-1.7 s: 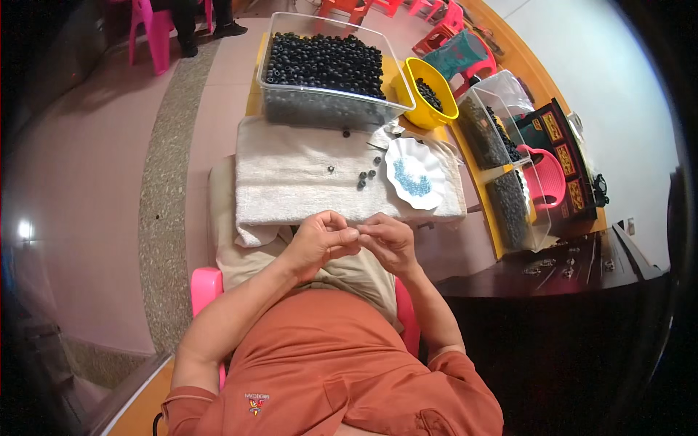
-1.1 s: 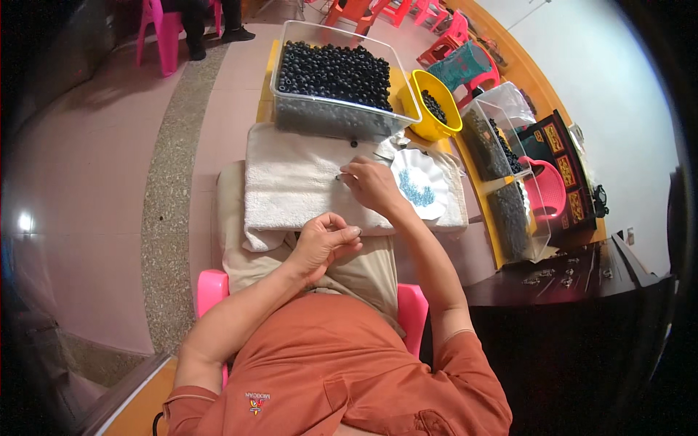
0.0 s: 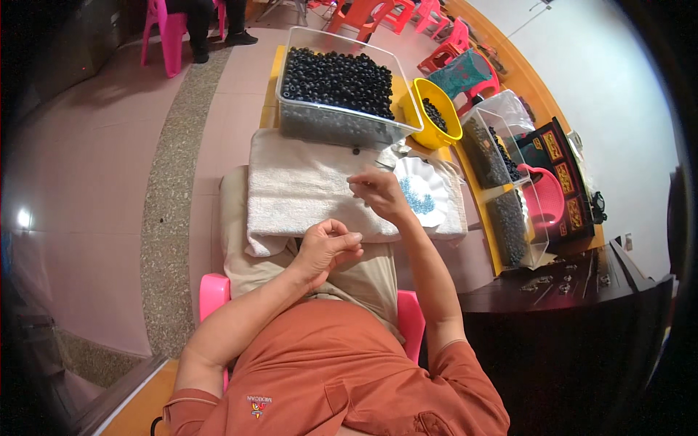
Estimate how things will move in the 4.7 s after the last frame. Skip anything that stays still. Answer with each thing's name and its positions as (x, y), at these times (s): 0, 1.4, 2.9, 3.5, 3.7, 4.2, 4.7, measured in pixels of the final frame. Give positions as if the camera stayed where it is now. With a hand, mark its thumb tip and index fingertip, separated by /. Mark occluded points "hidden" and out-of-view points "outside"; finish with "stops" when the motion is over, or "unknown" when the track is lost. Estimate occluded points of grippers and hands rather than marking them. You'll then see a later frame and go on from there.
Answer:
right hand: (353, 188)/(351, 184) (372, 236)/(370, 237) (353, 242)/(354, 227) (357, 247)/(361, 226) (358, 246)/(363, 227) (363, 251)/(366, 236) (451, 134)/(453, 131)

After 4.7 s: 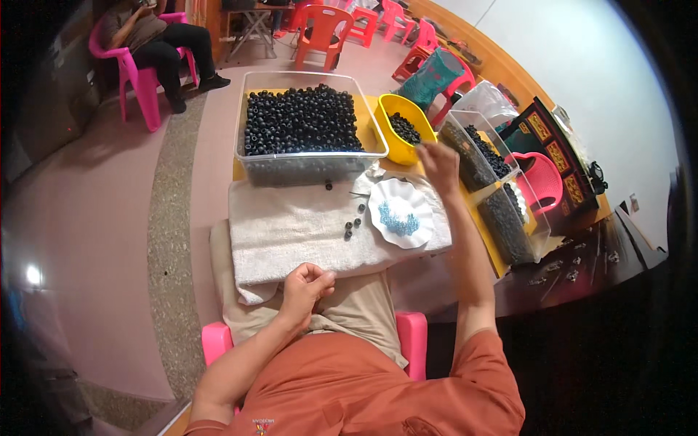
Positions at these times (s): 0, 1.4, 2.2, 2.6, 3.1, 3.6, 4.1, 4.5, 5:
small black bead: (328, 186) (328, 186) (319, 213) (313, 231) (327, 264) (329, 265) (335, 267) stops
left hand: (332, 273)/(324, 276) (330, 275)/(325, 276) (328, 274)/(323, 276) (318, 264)/(315, 265) (320, 264)/(320, 262) (328, 269)/(324, 265) (330, 269)/(327, 265) stops
right hand: (420, 148)/(422, 143) (341, 201)/(341, 194) (321, 201)/(320, 197) (323, 236)/(316, 227) (331, 271)/(327, 258) (335, 275)/(330, 262) (338, 274)/(336, 264) stops

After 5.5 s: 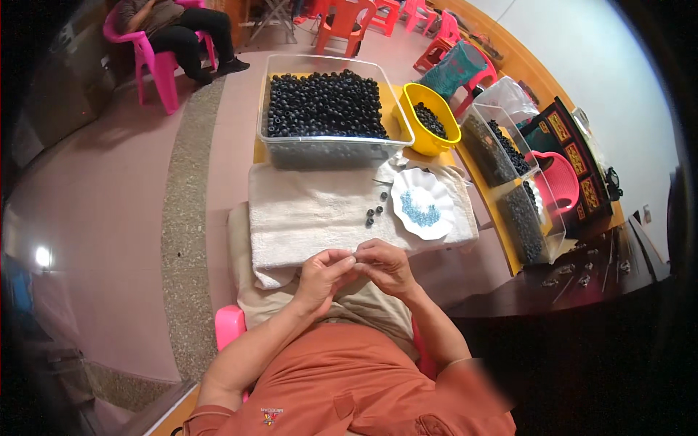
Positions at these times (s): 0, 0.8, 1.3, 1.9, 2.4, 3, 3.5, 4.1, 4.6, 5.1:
small black bead: (354, 255) (352, 261) (352, 260) (354, 261) (356, 262) (365, 266) (368, 270) (370, 270) (367, 267) (363, 261)
right hand: (360, 266)/(358, 256) (427, 193)/(423, 190) (423, 195)/(418, 190) (422, 196)/(421, 192) (401, 230)/(397, 224) (372, 268)/(368, 266) (372, 269)/(371, 265) (374, 267)/(372, 267) (370, 268)/(367, 264) (366, 268)/(365, 261)

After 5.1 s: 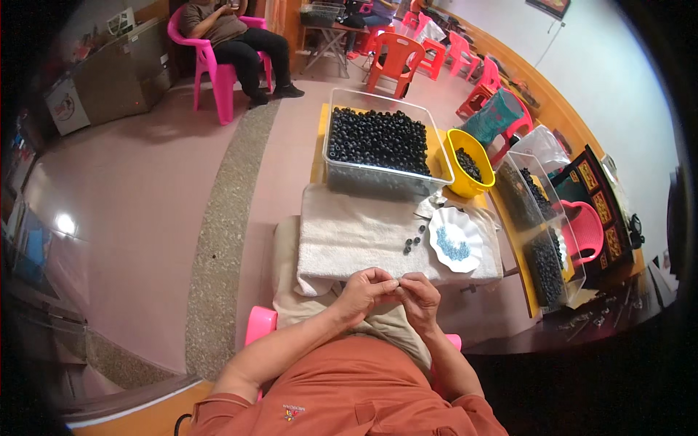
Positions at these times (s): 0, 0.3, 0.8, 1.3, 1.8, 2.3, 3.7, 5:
small black bead: (398, 282) (401, 281) (402, 284) (399, 283) (398, 280) (396, 278) (384, 267) hidden
left hand: (393, 281)/(393, 280) (396, 282)/(401, 279) (398, 283)/(403, 279) (397, 281)/(401, 277) (395, 281)/(398, 276) (392, 277)/(395, 274) (379, 267)/(382, 265) (383, 273)/(385, 270)
right hand: (399, 290)/(400, 283) (402, 292)/(404, 284) (510, 269)/(482, 282) (458, 258)/(442, 273) (443, 268)/(429, 282) (432, 270)/(423, 286) (422, 241)/(419, 235) (396, 177)/(391, 174)

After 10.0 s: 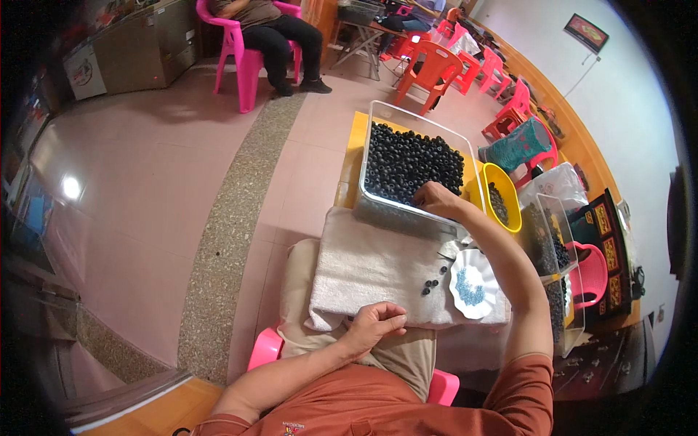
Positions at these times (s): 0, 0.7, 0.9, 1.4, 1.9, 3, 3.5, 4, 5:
right hand: (419, 210)/(416, 203) (425, 206)/(423, 203) (422, 207)/(421, 203) (424, 207)/(422, 202) (431, 201)/(425, 199) (447, 193)/(443, 188) (455, 197)/(450, 188) stops

